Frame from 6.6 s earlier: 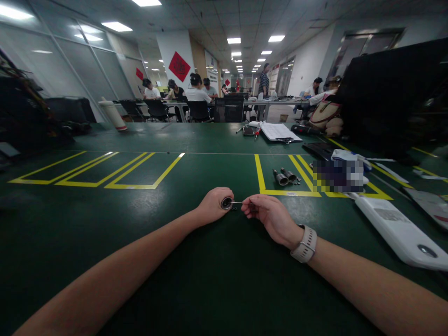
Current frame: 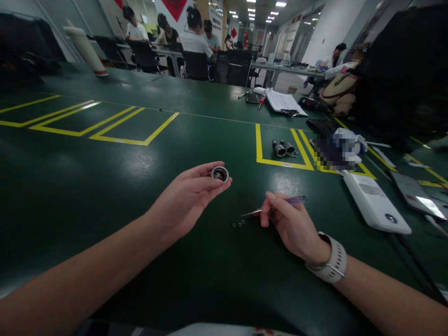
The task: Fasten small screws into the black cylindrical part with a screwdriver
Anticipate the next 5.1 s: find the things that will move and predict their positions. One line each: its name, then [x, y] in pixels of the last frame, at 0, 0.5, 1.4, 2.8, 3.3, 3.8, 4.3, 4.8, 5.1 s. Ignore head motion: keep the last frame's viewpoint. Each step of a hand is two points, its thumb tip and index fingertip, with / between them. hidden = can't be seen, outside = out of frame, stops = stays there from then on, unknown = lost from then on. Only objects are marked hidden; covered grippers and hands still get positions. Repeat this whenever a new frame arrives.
black cylindrical part with metal rim: [220, 175] [224, 185] [233, 201] [232, 209] [228, 194] [230, 189] [236, 199] [235, 209] [233, 209]
purple-handled screwdriver: [277, 205] [279, 210] [270, 240] [265, 252] [281, 213] [278, 239] [278, 242] [271, 246] [270, 250]
small dark washer: [243, 221] [244, 220] [236, 204] hidden hidden hidden hidden hidden hidden
small dark washer: [239, 224] [239, 224] [239, 224] [239, 224] [239, 224] [246, 222] [241, 203] hidden hidden
left hand: [222, 181]/[224, 164] [226, 192]/[227, 174] [238, 209]/[242, 191] [238, 209]/[243, 198] [235, 204]/[231, 182] [236, 197]/[233, 179] [240, 207]/[240, 190] [240, 211]/[243, 200] [238, 208]/[243, 199]
right hand: [269, 194]/[266, 211] [265, 200]/[263, 220] [257, 240]/[249, 231] [251, 244]/[242, 241] [267, 204]/[264, 218] [260, 231]/[262, 244] [264, 238]/[257, 235] [255, 239]/[249, 237] [254, 242]/[248, 240]

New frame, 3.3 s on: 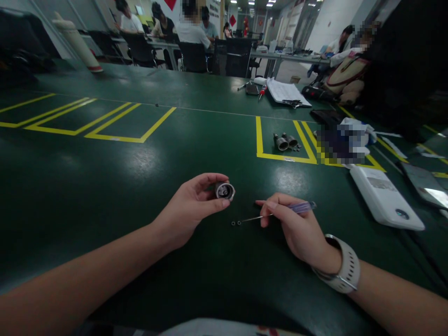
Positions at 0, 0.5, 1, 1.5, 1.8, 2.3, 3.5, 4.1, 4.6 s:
black cylindrical part with metal rim: [225, 192] [227, 188] [233, 198] [232, 208] [231, 208] [231, 208] [229, 186] [229, 192] [229, 192]
purple-handled screwdriver: [281, 212] [278, 241] [278, 244] [271, 249] [269, 253] [268, 255] [274, 244] [278, 221] [280, 229]
small dark washer: [239, 222] [245, 222] [239, 202] hidden hidden hidden hidden hidden hidden
small dark washer: [233, 223] [233, 223] [233, 223] [233, 223] [233, 223] [233, 223] [243, 222] [236, 216] [246, 229]
left hand: [232, 203]/[228, 180] [232, 196]/[230, 176] [237, 206]/[238, 188] [237, 210]/[241, 199] [235, 208]/[241, 197] [237, 207]/[243, 196] [232, 197]/[230, 177] [231, 194]/[233, 178] [231, 195]/[232, 182]
right hand: [267, 202]/[264, 218] [260, 231]/[262, 246] [263, 239]/[256, 238] [253, 241]/[247, 239] [253, 244]/[246, 242] [250, 243]/[243, 242] [258, 236]/[258, 249] [264, 214]/[261, 229] [260, 219]/[267, 242]

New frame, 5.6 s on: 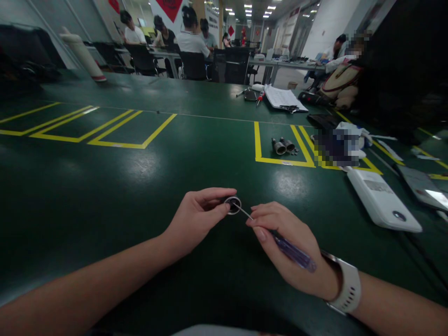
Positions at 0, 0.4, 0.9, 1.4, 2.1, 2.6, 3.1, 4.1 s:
black cylindrical part with metal rim: [232, 205] [233, 209] [229, 211] [218, 182] [215, 149] [214, 151] stops
purple-handled screwdriver: [274, 236] [266, 249] [264, 255] [276, 227] [241, 150] [239, 157] [238, 156] [238, 161]
left hand: [234, 208]/[238, 192] [233, 209]/[239, 198] [232, 209]/[241, 204] [229, 198]/[229, 172] [227, 156]/[218, 149] [225, 156]/[218, 156] [222, 157]/[217, 157] [222, 160]/[219, 157]
right hand: [259, 234]/[248, 231] [252, 243]/[241, 240] [246, 245]/[237, 244] [260, 226]/[252, 220] [229, 145]/[229, 149] [231, 152]/[228, 160] [235, 151]/[230, 155] [227, 157]/[224, 162]

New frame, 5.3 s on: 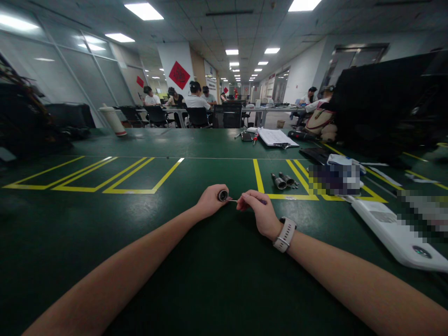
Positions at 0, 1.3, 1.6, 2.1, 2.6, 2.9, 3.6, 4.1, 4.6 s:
right hand: [242, 195]/[238, 204] [241, 196]/[236, 200] [242, 195]/[238, 200] [240, 194]/[237, 200] [243, 191]/[239, 195] [245, 192]/[241, 198] [248, 193]/[245, 200] [237, 200]/[233, 207] [239, 197]/[235, 204]

